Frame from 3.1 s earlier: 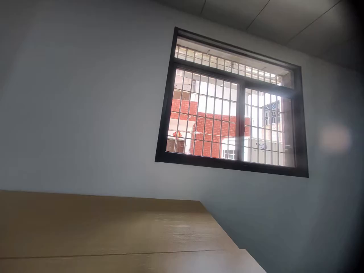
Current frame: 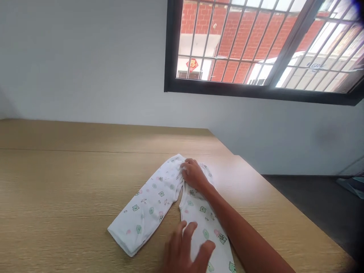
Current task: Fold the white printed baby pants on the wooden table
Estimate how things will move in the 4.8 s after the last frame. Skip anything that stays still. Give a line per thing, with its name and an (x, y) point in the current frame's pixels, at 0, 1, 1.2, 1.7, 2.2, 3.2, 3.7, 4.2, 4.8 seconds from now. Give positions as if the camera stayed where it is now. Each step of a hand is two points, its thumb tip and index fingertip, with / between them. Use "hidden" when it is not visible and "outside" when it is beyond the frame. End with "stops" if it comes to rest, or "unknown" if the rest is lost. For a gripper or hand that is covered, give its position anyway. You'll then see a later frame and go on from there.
white printed baby pants: (177, 193) (158, 191) (157, 191) (152, 194) (154, 212) (158, 205) (161, 207) (161, 210) (161, 211)
left hand: (203, 272)/(209, 245) (136, 187)/(135, 182) (135, 180)/(131, 185) (123, 172)/(117, 176) (126, 173)/(129, 169) (145, 176)/(144, 181) (149, 210)/(158, 197) (151, 210)/(153, 206) (152, 212)/(149, 210)
right hand: (185, 170)/(180, 168) (192, 183)/(190, 178) (191, 180)/(192, 179) (193, 174)/(196, 172) (194, 206)/(195, 205) (174, 176)/(174, 185) (170, 201)/(165, 193) (169, 215)/(169, 200) (167, 208)/(168, 200)

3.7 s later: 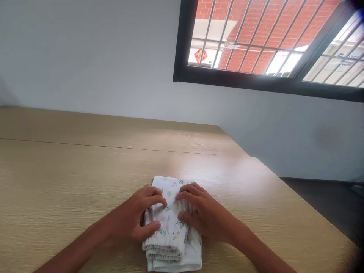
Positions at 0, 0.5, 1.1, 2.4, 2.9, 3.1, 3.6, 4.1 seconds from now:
white printed baby pants: (172, 222) (171, 227) (172, 229) (174, 216) (172, 222) (167, 222) (166, 222) (176, 206)
left hand: (157, 226)/(167, 209) (160, 226)/(161, 220) (161, 230)/(157, 226) (154, 214)/(166, 200) (155, 213)/(163, 219) (155, 215)/(158, 216) (153, 212)/(148, 213) (152, 209)/(149, 207)
right hand: (182, 214)/(176, 204) (182, 233)/(181, 215) (180, 225)/(181, 213) (192, 204)/(188, 204) (189, 221)/(191, 220) (177, 247)/(170, 232) (177, 253)/(162, 231) (187, 200)/(186, 190)

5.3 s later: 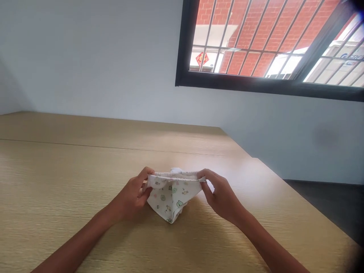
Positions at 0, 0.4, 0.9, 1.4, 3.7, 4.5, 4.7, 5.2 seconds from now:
white printed baby pants: (174, 194) (178, 198) (139, 231) (150, 222) (181, 232) (176, 216) (176, 211) (181, 191)
left hand: (154, 187)/(154, 183) (156, 181)/(153, 173) (142, 196)/(138, 199) (146, 191)/(137, 192) (157, 217)/(165, 200) (156, 196)/(161, 175) (151, 218)/(163, 191) (132, 172)/(132, 171)
right hand: (204, 181)/(200, 184) (208, 175)/(207, 164) (215, 187)/(220, 196) unknown

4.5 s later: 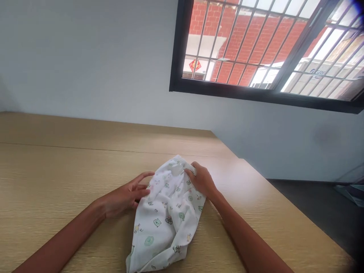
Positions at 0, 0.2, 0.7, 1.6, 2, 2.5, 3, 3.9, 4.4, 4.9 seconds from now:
white printed baby pants: (169, 212) (170, 208) (174, 190) (173, 196) (170, 203) (157, 187) (157, 188) (163, 197) (161, 196) (159, 197)
left hand: (151, 193)/(155, 175) (147, 214)/(158, 190) (127, 173)/(127, 172) (119, 251)/(144, 232) (153, 216)/(160, 198) (116, 180)/(126, 170) (131, 177)/(129, 181) (128, 181)/(130, 178) (128, 182)/(131, 178) (148, 193)/(147, 190)
right hand: (188, 169)/(191, 173) (191, 166)/(194, 170) (197, 169)/(200, 172) (206, 169)/(207, 168) (181, 176)/(178, 172) (185, 183)/(184, 174) (187, 178)/(188, 180) unknown

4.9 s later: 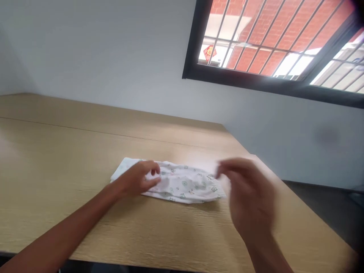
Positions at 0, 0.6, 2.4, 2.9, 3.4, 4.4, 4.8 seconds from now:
white printed baby pants: (169, 182) (164, 193) (177, 196) stops
left hand: (159, 177)/(158, 175) (164, 194)/(166, 175) (164, 185)/(166, 184) (164, 185)/(165, 185) (172, 197)/(172, 175) (171, 197)/(171, 172) (169, 192)/(169, 180)
right hand: (221, 168)/(212, 164) (177, 212)/(173, 218) unknown

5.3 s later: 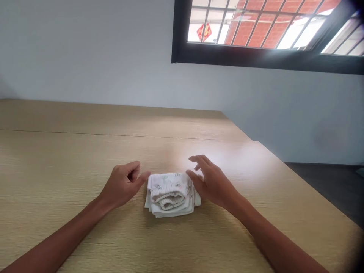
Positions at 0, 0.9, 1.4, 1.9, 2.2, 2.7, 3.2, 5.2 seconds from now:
white printed baby pants: (171, 193) (168, 191) (169, 184) (169, 183) (171, 178) (165, 184) (176, 203) hidden
left hand: (148, 170)/(130, 179) (158, 196)/(159, 198) (157, 201)/(164, 198) (144, 173)/(140, 178) (141, 166)/(140, 168) (146, 167)/(148, 168) (141, 162)/(141, 162) unknown
right hand: (189, 169)/(188, 163) (171, 209)/(173, 208) (174, 190)/(175, 185) (188, 171)/(187, 170) (192, 168)/(199, 165) (182, 182)/(182, 177) (202, 153)/(200, 163) (211, 221)/(189, 207)

